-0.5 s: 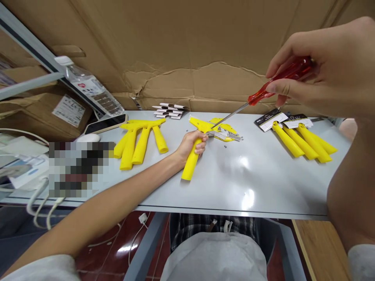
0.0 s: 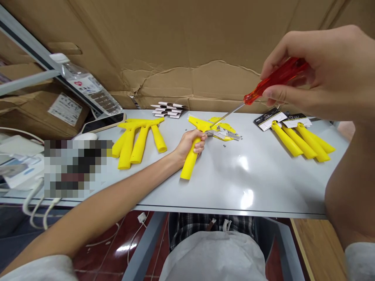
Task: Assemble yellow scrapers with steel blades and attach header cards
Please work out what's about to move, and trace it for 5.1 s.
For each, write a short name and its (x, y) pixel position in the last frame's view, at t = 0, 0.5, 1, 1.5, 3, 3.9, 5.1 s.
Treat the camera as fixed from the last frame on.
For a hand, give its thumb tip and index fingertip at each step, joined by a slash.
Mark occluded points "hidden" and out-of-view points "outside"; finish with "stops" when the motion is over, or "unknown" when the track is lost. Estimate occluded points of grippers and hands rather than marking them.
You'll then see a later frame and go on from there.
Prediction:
right hand: (271, 96)/(267, 83) (264, 104)/(266, 83) (264, 102)/(269, 81) (263, 106)/(268, 81) (260, 96)/(264, 87) (264, 89)/(265, 87) (262, 103)/(267, 86)

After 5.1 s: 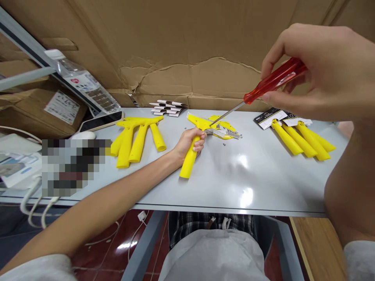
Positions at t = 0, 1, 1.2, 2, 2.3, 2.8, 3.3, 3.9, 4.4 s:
red-handled screwdriver: (260, 89) (258, 89) (261, 89) (257, 91) (259, 93) (273, 136) (259, 137) (256, 138) (256, 138)
right hand: (263, 101)/(268, 83) (255, 79)/(264, 82) (263, 92)/(270, 77) (256, 87)/(263, 82) (256, 89)/(262, 83) (284, 138)/(279, 140) (268, 141)/(270, 144) (243, 133)/(244, 135) (248, 133)/(249, 131)

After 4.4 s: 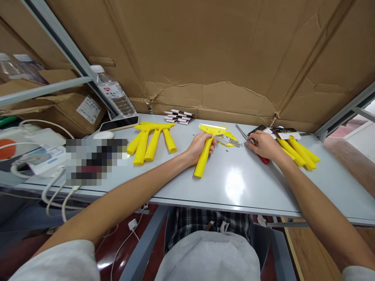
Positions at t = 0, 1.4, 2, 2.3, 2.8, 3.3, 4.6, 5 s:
yellow scraper with steel blade: (207, 148) (215, 164) (215, 164) (215, 164) (215, 164) (214, 162) (220, 161) (228, 162)
left hand: (213, 136)/(213, 139) (210, 128)/(205, 134) (205, 137)/(205, 139) (206, 137)/(206, 139) (209, 145)/(214, 141) (212, 148)/(216, 143) (210, 149)/(209, 142) (221, 147)/(219, 139)
right hand: (247, 143)/(248, 142) (251, 143)/(243, 143) (244, 144)/(240, 144) (245, 144)/(243, 147) (249, 147)/(242, 146) (246, 146)/(244, 148) (246, 146)/(244, 148) (240, 139)/(238, 139)

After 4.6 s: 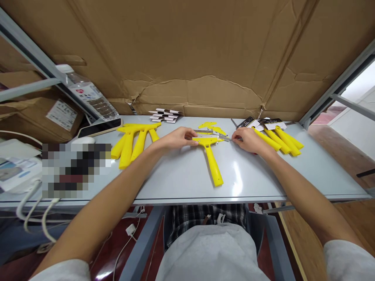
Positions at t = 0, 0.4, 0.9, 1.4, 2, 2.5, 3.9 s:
yellow scraper with steel blade: (210, 156) (218, 156) (222, 154) (223, 154) (222, 153) (223, 154) (212, 147)
left hand: (199, 145)/(198, 139) (209, 143)/(207, 135) (213, 141)/(208, 134) (214, 141)/(209, 133) (214, 141)/(209, 132) (213, 141)/(209, 132) (203, 133)/(198, 124)
right hand: (235, 140)/(233, 141) (227, 132)/(226, 133) (221, 137)/(221, 137) (220, 138)/(225, 136) (221, 136)/(225, 136) (221, 137)/(224, 135) (215, 150)/(215, 148)

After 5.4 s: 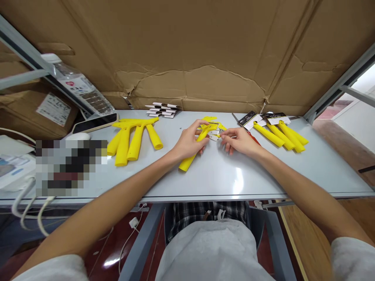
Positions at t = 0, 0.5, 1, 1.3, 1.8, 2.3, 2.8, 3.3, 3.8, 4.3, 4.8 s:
yellow scraper with steel blade: (199, 142) (201, 137) (199, 147) (204, 145) (203, 143) (207, 146) (206, 147) (205, 148) (210, 151) stops
left hand: (211, 141)/(210, 126) (203, 142)/(212, 130) (215, 142)/(215, 130) (215, 136)/(214, 127) (211, 135)/(210, 127) (212, 138)/(210, 132) (212, 140)/(212, 132) (214, 140)/(213, 132) (215, 142)/(214, 136) (219, 144)/(215, 138) (219, 144)/(216, 138)
right hand: (218, 137)/(219, 138) (219, 133)/(219, 134) (227, 129)/(228, 128) (222, 134)/(223, 130) (233, 126)/(232, 124) (235, 130)/(229, 129) (231, 130)/(225, 133) (229, 132)/(226, 133) (226, 121)/(225, 122) (213, 132)/(212, 131) (213, 135)/(212, 133)

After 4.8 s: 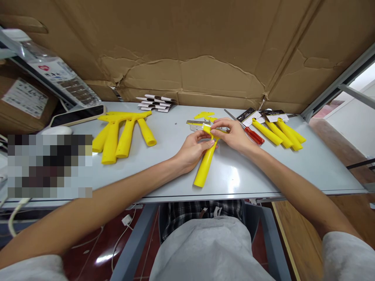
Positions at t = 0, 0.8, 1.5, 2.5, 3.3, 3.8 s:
red-handled screwdriver: (246, 129) (246, 129) (255, 106) stops
yellow scraper with steel blade: (209, 151) (205, 144) stops
left hand: (217, 142)/(214, 135) (210, 135)/(207, 129) stops
right hand: (210, 132)/(210, 130) (248, 120)/(252, 124) (257, 113)/(258, 110) (264, 101)/(275, 95) (262, 100)/(275, 95) (261, 102)/(274, 97)

